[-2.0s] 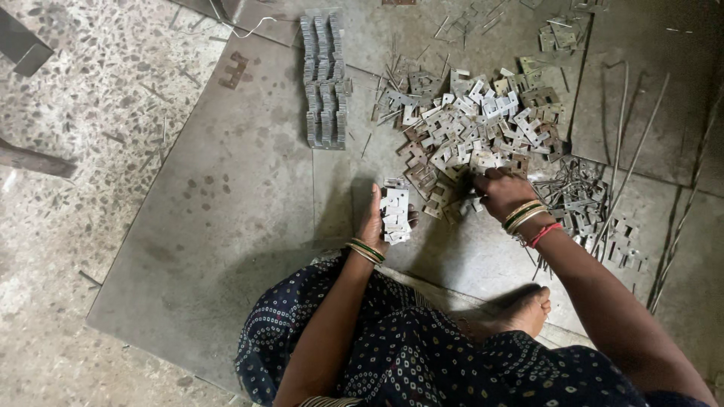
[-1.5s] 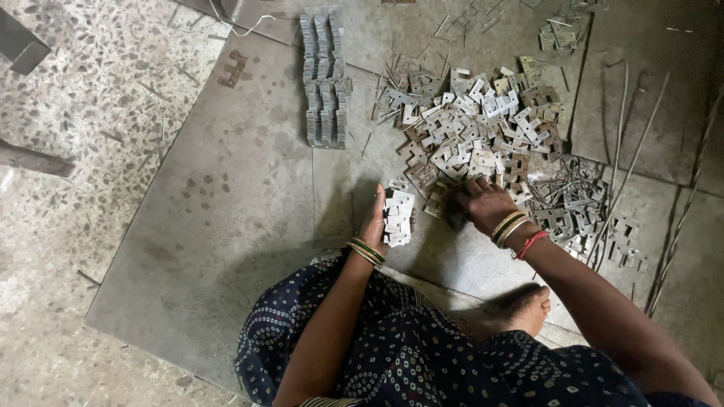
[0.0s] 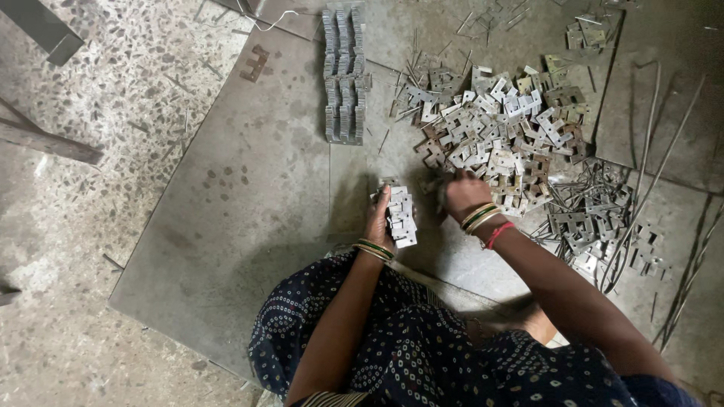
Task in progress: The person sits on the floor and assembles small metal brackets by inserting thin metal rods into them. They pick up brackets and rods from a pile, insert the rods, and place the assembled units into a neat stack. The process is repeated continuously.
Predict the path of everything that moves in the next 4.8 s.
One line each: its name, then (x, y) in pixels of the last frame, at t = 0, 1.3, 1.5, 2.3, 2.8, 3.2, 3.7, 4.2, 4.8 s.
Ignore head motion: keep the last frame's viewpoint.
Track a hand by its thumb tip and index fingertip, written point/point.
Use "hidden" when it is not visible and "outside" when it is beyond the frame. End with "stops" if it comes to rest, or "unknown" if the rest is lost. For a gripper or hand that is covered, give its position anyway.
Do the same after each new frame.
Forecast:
stack of metal brackets: (400, 217) (407, 223) (412, 221) (431, 225) (428, 225) (430, 232) stops
left hand: (387, 187)/(401, 192) (397, 190)/(417, 202) (395, 187)/(425, 195) (417, 190)/(436, 199) (423, 200)/(428, 197) (425, 212)/(426, 204) (425, 202)/(438, 206) stops
right hand: (446, 192)/(455, 194) (493, 191)/(494, 166) (489, 192)/(495, 173) (472, 203)/(481, 193) (499, 220)/(500, 213) (525, 178)/(548, 166) (494, 207)/(498, 196) (518, 218)/(556, 202) (498, 210)/(502, 201)

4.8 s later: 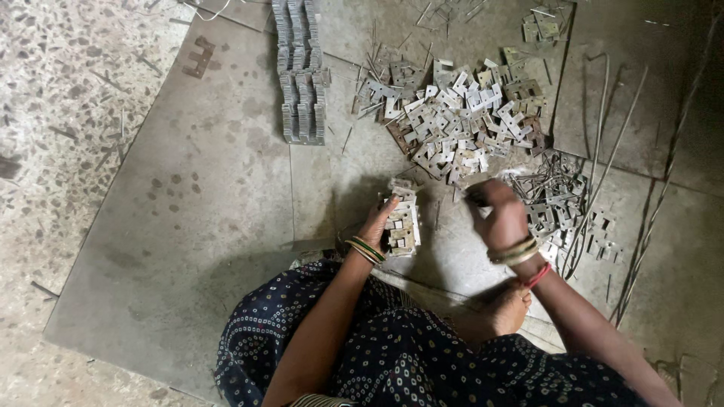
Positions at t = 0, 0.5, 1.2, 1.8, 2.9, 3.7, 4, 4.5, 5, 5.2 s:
stack of metal brackets: (402, 225) (400, 224) (388, 222) (384, 220) (383, 219) (378, 221) (380, 218) stops
left hand: (396, 194)/(404, 194) (385, 189)/(403, 191) (380, 191)/(387, 188) (375, 195)/(378, 188) (366, 194)/(379, 188) (362, 196)/(378, 190) (365, 194)/(376, 189) (357, 194)/(373, 188) (370, 195)/(378, 188) (385, 203)/(389, 188)
right hand: (463, 200)/(467, 191) (476, 217)/(484, 199) (470, 211)/(471, 204) (466, 178)/(476, 169) (442, 173)/(439, 161) (425, 201)/(411, 161) (436, 198)/(442, 184) (417, 207)/(410, 191) (403, 210)/(393, 211) (397, 221)/(398, 198)

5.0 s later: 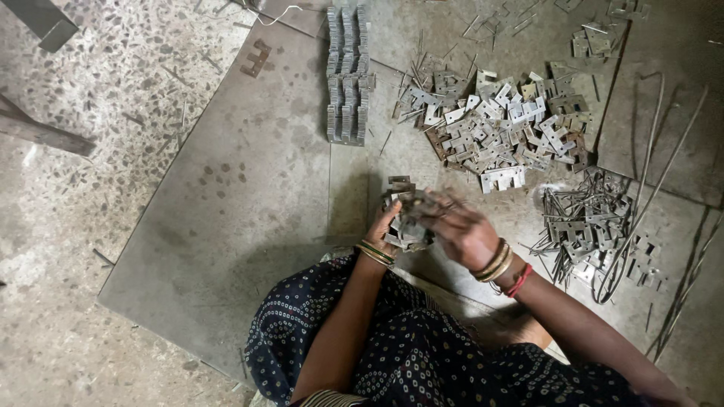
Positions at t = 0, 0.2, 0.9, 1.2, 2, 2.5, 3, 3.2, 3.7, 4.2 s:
stack of metal brackets: (408, 223) (412, 224) (437, 235) (439, 222) (445, 226) (445, 232) (449, 240) (450, 237) (457, 239) (467, 242)
left hand: (400, 201)/(408, 195) (415, 210)/(420, 196) (452, 200)/(422, 224) (434, 211)/(427, 197) (414, 199)/(427, 180) (417, 200)/(433, 187) (427, 204)/(439, 189) (427, 204)/(441, 189) (432, 207)/(444, 194) (455, 267)/(464, 219)
right hand: (433, 218)/(423, 218) (425, 228)/(428, 206) (441, 252)/(450, 210) (441, 244)/(450, 199) (434, 254)/(458, 200) (440, 257)/(466, 203) (442, 269)/(468, 208) (444, 262)/(468, 202) (447, 260)/(476, 206) (460, 266)/(487, 210)

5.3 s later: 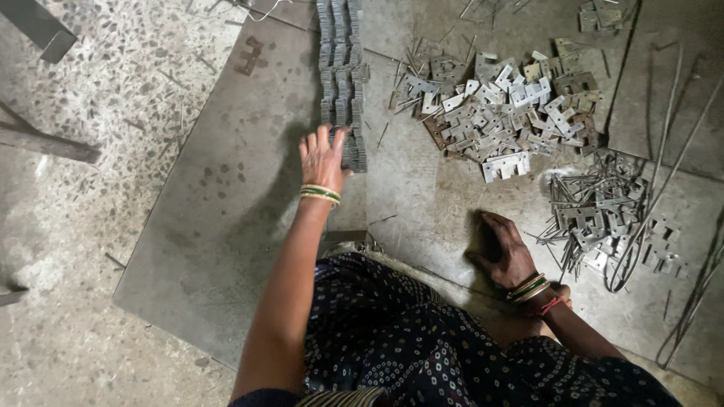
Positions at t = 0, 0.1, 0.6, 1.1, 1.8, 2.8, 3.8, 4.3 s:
left hand: (349, 173)/(344, 126) (346, 176)/(340, 129) (412, 232)/(410, 198) (419, 224)/(416, 200) (437, 213)/(433, 204) (415, 191)/(422, 186) (427, 198)/(425, 188) (434, 195)/(433, 185)
right hand: (469, 258)/(482, 215) (470, 256)/(479, 215) (460, 144)/(488, 106) (454, 165)/(492, 123) (470, 180)/(477, 167) (456, 180)/(461, 152) (485, 189)/(486, 166) (512, 214)/(493, 192)

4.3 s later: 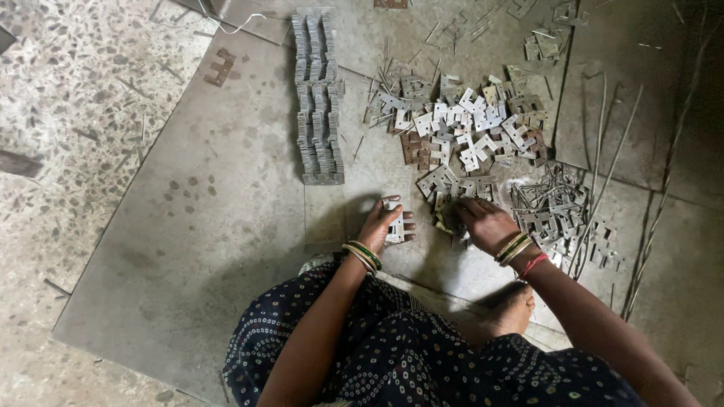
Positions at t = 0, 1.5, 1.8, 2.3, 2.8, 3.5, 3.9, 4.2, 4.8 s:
left hand: (401, 206)/(399, 197) (394, 196)/(408, 195) (385, 193)/(398, 195) (388, 195)/(401, 201) (388, 193)/(401, 201) (400, 210)/(396, 195) (379, 193)/(391, 195) (373, 196)/(388, 191) (368, 193)/(391, 192)
right hand: (472, 223)/(454, 202) (456, 206)/(452, 195) (460, 203)/(464, 197) (454, 210)/(471, 190) (440, 216)/(448, 200) (448, 205)/(454, 191) (432, 197)/(430, 182) (445, 178)/(438, 166) (453, 196)/(461, 184)

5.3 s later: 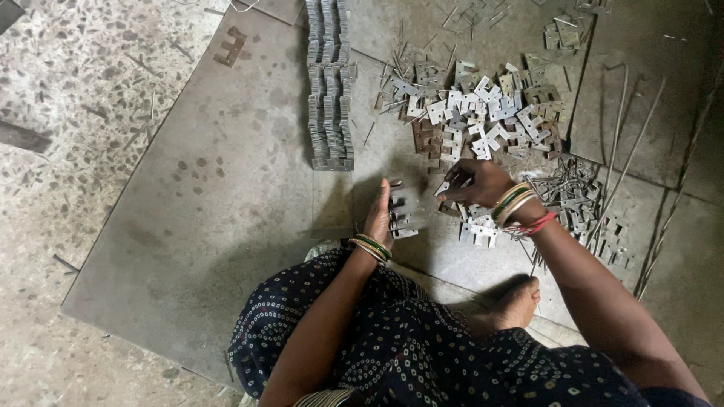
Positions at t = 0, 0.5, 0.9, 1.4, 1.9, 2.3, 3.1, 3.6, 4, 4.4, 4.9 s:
left hand: (385, 180)/(403, 184) (382, 183)/(405, 187) (376, 183)/(408, 192) (387, 178)/(414, 190) (393, 186)/(412, 197) (392, 184)/(411, 193) (395, 184)/(408, 192) (394, 187)/(409, 196) (389, 179)/(416, 194) (395, 179)/(417, 186) (397, 182)/(418, 195)
right hand: (445, 198)/(452, 185) (463, 186)/(454, 180) (462, 189)/(454, 189) (488, 213)/(480, 194) (465, 218)/(465, 187) (461, 219)/(465, 199) (475, 186)/(476, 177) (484, 183)/(491, 174) (471, 235)/(466, 217) (468, 241)/(463, 216) (476, 225)/(480, 209)

